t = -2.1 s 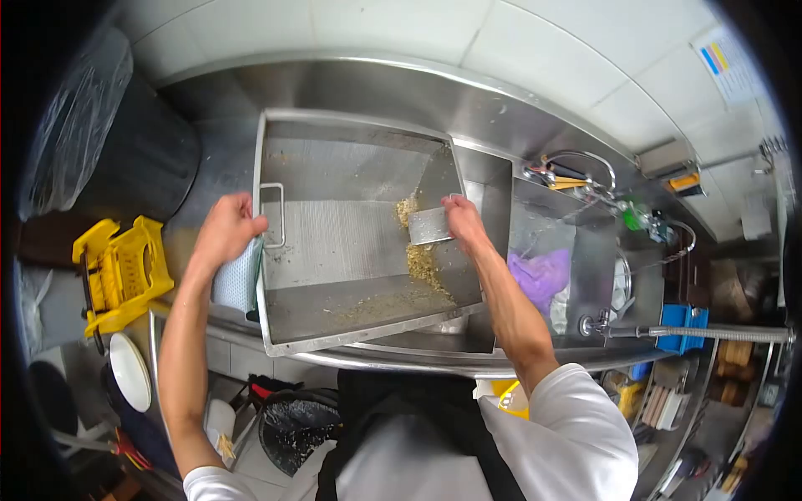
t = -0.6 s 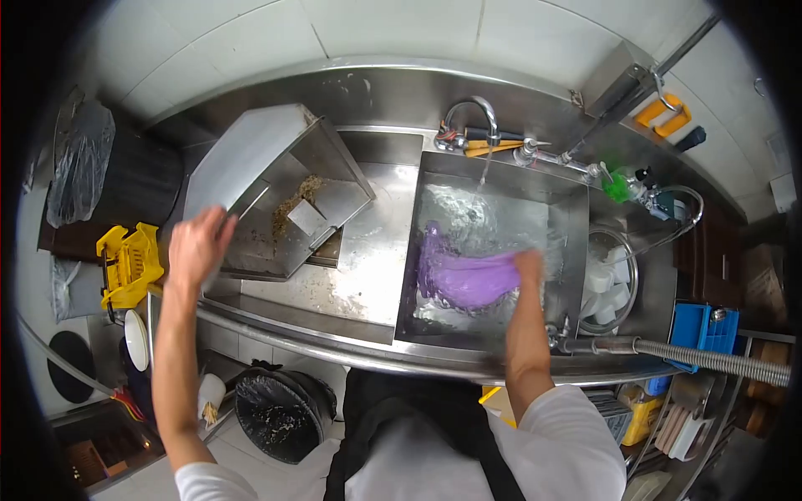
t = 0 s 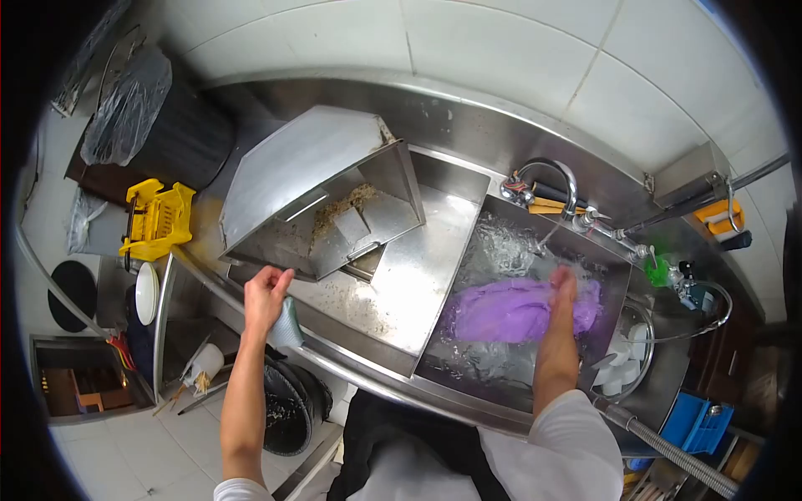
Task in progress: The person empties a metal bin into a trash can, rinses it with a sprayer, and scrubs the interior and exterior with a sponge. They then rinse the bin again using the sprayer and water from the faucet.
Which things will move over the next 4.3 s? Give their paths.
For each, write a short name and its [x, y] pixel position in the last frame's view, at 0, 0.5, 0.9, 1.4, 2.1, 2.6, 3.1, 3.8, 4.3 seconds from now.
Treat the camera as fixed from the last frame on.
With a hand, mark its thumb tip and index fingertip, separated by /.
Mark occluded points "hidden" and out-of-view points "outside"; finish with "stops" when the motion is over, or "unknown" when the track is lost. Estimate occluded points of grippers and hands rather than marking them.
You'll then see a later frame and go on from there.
large stainless steel bin: [320, 194] [320, 194] [320, 194] [320, 194] [320, 194] [305, 185] [319, 184] [331, 177] [329, 164]
light blue sponge: [287, 324] [314, 278] [314, 287] [316, 305] [382, 226] [343, 232] [310, 237] [321, 223] [332, 229]
left hand: [292, 269]/[284, 277] [310, 239]/[304, 231] [299, 249]/[299, 250] [298, 257]/[298, 263] [292, 274]/[282, 265] [227, 248]/[210, 222] [238, 242]/[220, 218] [246, 222]/[229, 198] [246, 213]/[229, 189]
right hand: [564, 264]/[552, 263] [554, 258]/[548, 254] [440, 226]/[420, 224] [523, 235]/[512, 233] [382, 233]/[393, 228] [345, 200]/[349, 197] [297, 207]/[298, 201] [312, 209]/[313, 199] [322, 221]/[324, 220]

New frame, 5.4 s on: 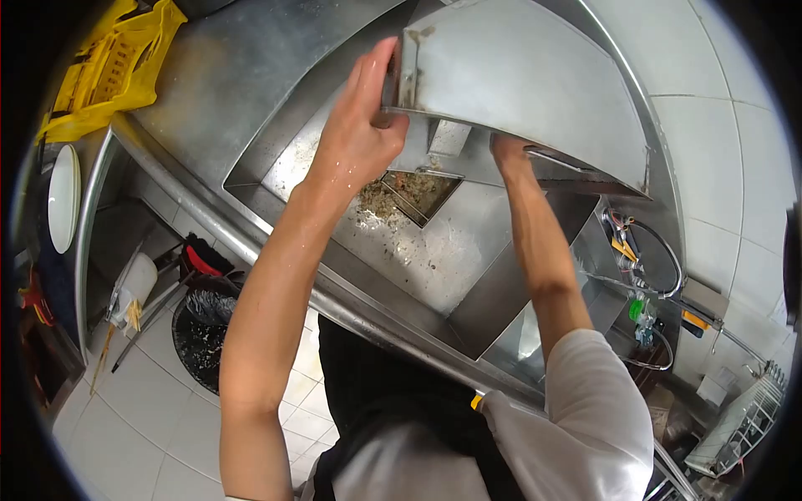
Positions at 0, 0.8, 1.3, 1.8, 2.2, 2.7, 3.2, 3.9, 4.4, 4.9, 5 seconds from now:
large stainless steel bin: [514, 98] [500, 110] [504, 109] [502, 115] stops
light blue sponge: hidden hidden [379, 152] [404, 170] [429, 210] [429, 270] [419, 278] [378, 225] [252, 79] stops
left hand: [397, 108]/[396, 38] [401, 105]/[393, 39] [400, 99]/[400, 37] [408, 104]/[402, 46] [450, 182]/[384, 143] [463, 270]/[438, 231] [446, 271]/[424, 242] [402, 221]/[370, 184] [298, 41]/[276, 17] [426, 121]/[433, 123] [457, 136]/[458, 137]
right hand: [494, 119]/[500, 101] [411, 98]/[413, 76] [384, 150]/[383, 141] [402, 166]/[399, 163] [434, 213]/[437, 203] [581, 317]/[577, 314] [601, 309]/[593, 303] [567, 296]/[556, 291] [570, 312]/[564, 308] [578, 309]/[572, 305] [564, 300]/[556, 296]

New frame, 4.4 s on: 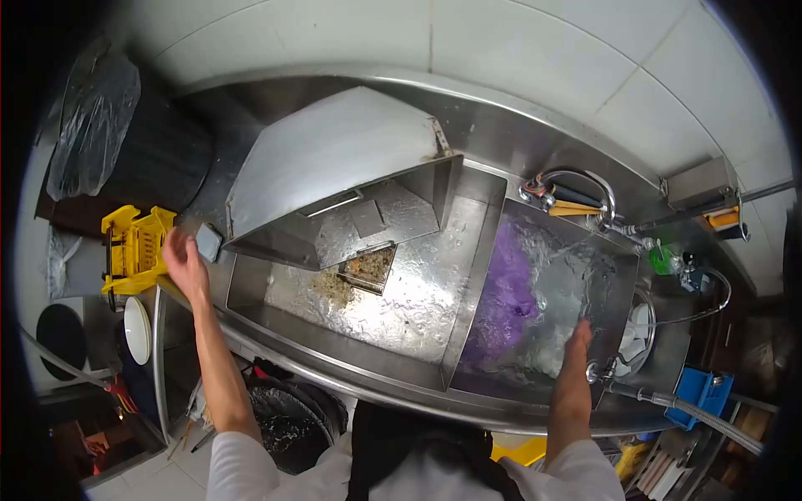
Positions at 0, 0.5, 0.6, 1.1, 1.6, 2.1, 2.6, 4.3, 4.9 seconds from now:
large stainless steel bin: [345, 179] [345, 179] [345, 179] [357, 192] [352, 187] [352, 187] [372, 198] [342, 201] [342, 201]
left hand: [191, 236]/[183, 228] [286, 229]/[297, 226] [294, 229]/[305, 227] [297, 187]/[313, 192] [363, 225]/[369, 225] [363, 213]/[350, 207] [389, 182]/[369, 185] [403, 198]/[414, 201] [385, 202]/[394, 208]
right hand: [581, 307]/[576, 306] [578, 300]/[573, 299] [565, 298]/[557, 299] [573, 298]/[568, 299] [582, 298]/[582, 292] [583, 298]/[581, 295] [595, 266]/[581, 259] [556, 236]/[540, 230] [547, 252]/[534, 251]

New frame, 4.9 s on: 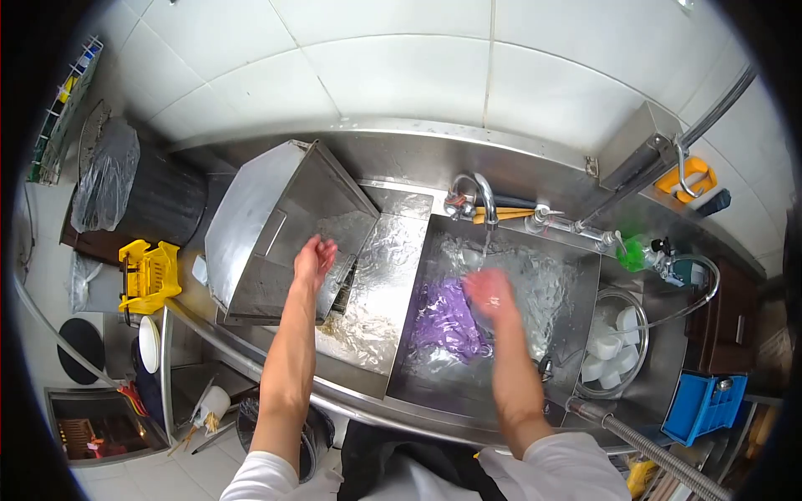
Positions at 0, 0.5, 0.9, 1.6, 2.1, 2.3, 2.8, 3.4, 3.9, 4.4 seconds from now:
large stainless steel bin: [286, 232] [286, 232] [279, 241] [234, 259] [263, 270] [266, 272] [287, 272] [285, 262] [287, 260] [289, 268]
left hand: [316, 231]/[324, 235] [268, 257]/[283, 253] [244, 244]/[251, 237] [199, 327]/[197, 302] [218, 314]/[231, 295] [219, 309]/[232, 293] [227, 318]/[243, 291] [217, 305]/[232, 282] stops
right hand: [484, 262]/[472, 263] [522, 292]/[519, 293] [337, 204]/[343, 210] [177, 289]/[178, 273] [210, 314]/[213, 304] [216, 318]/[219, 307] [567, 290]/[562, 291] [553, 282]/[551, 282] [483, 262]/[483, 254] [424, 244]/[407, 239]

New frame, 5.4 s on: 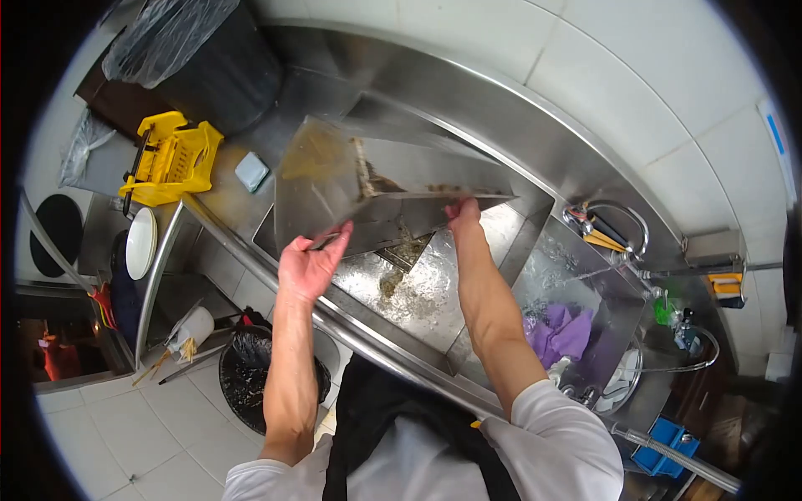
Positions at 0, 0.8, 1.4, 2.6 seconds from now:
large stainless steel bin: [376, 188] [378, 204] [396, 196] [266, 135]
left hand: [307, 238]/[335, 218] [255, 337]/[271, 321] [274, 247]/[294, 226] [230, 233]/[237, 219]
right hand: [464, 192]/[457, 192] [531, 209]/[524, 196] [536, 197]/[533, 200] outside/[321, 2]

